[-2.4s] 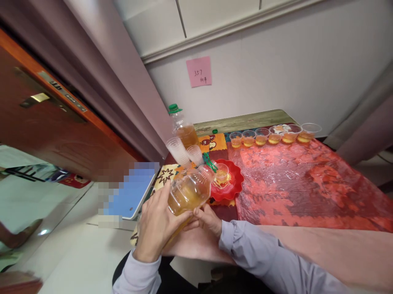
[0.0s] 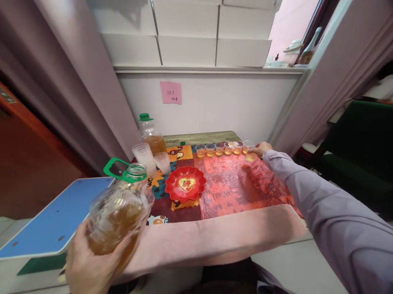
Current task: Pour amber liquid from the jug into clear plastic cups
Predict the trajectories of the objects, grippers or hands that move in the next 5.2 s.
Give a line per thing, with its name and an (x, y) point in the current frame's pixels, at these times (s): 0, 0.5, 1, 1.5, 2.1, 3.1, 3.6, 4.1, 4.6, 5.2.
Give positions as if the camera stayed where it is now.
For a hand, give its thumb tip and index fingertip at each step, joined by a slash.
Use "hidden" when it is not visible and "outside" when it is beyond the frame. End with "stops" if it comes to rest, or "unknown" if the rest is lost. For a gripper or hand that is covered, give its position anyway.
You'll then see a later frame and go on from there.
open plastic jug with green handle: (120, 217) (119, 218) (119, 219) (121, 219) (117, 222) (119, 220) (119, 216) (124, 213) (134, 207) (145, 204)
clear plastic cup: hidden hidden hidden hidden (161, 166) (166, 161) (182, 174) (186, 181) stops
right hand: (247, 151)/(254, 151) (250, 152)/(258, 152) (249, 150)/(257, 154) (232, 143)/(236, 141) (156, 160)/(157, 159) (163, 162)/(166, 164) (183, 171)/(185, 173) (190, 185)/(186, 179) (137, 240)/(140, 216) (152, 217)/(139, 216)

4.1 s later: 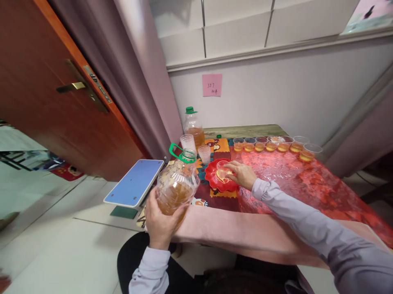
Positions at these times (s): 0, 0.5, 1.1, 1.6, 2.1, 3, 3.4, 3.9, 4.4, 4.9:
open plastic jug with green handle: (177, 187) (183, 184) (191, 183) (191, 188) (193, 188) (195, 185) stops
left hand: (186, 201)/(156, 188) (189, 198)/(164, 181) (193, 194)/(174, 174) (193, 197)/(180, 175) (195, 195)/(182, 174) (198, 193)/(185, 172) stops
right hand: (227, 174)/(224, 168) (188, 210)/(186, 192) (199, 195)/(186, 191) (197, 199)/(185, 192) (198, 197)/(185, 195) (201, 195)/(185, 195) (202, 194)/(186, 197) stops

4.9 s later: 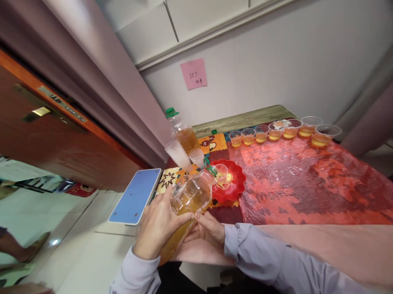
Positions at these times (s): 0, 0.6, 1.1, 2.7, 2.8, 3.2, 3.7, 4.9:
open plastic jug with green handle: (189, 203) (189, 203) (189, 202) (189, 202) (188, 202) (188, 202) (173, 214) (166, 214)
right hand: (194, 214)/(180, 215) (194, 215)/(180, 215) (194, 214)/(180, 214) (194, 215)/(180, 212) (194, 215)/(180, 212) (192, 217)/(181, 216) (184, 249)/(179, 218) (215, 177)/(220, 164)

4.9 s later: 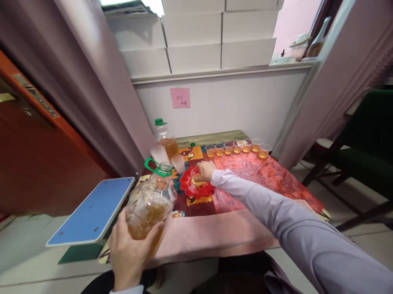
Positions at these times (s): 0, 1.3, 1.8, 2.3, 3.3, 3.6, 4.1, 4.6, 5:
clear plastic cup: (197, 176) (253, 151) stops
clear plastic cup: hidden hidden hidden hidden (177, 163) (177, 153) (198, 176) stops
right hand: (193, 179)/(198, 170) (247, 150)/(255, 147) (249, 148)/(257, 148) (217, 146)/(217, 147) (177, 166)/(179, 166) (178, 155)/(179, 157) (200, 179)/(200, 181) (203, 180)/(200, 172) (199, 181)/(201, 167)

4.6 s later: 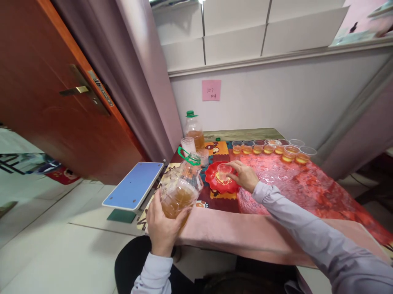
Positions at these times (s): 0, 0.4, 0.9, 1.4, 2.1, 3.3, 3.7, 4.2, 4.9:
open plastic jug with green handle: (181, 190) (181, 190) (183, 188) (194, 184) (197, 181) (195, 188) (198, 185) (199, 184) (201, 183)
left hand: (187, 204)/(158, 189) (187, 203)/(159, 188) (189, 202)/(164, 186) (196, 197)/(176, 176) (200, 196)/(178, 177) (195, 206)/(181, 177) (197, 203)/(184, 182) (193, 200)/(188, 176) (191, 199)/(189, 175)
right hand: (228, 174)/(225, 166) (223, 174)/(226, 161) (191, 201)/(188, 186) (199, 199)/(188, 184) (203, 191)/(193, 179) (203, 195)/(193, 181) (202, 194)/(194, 183) stops

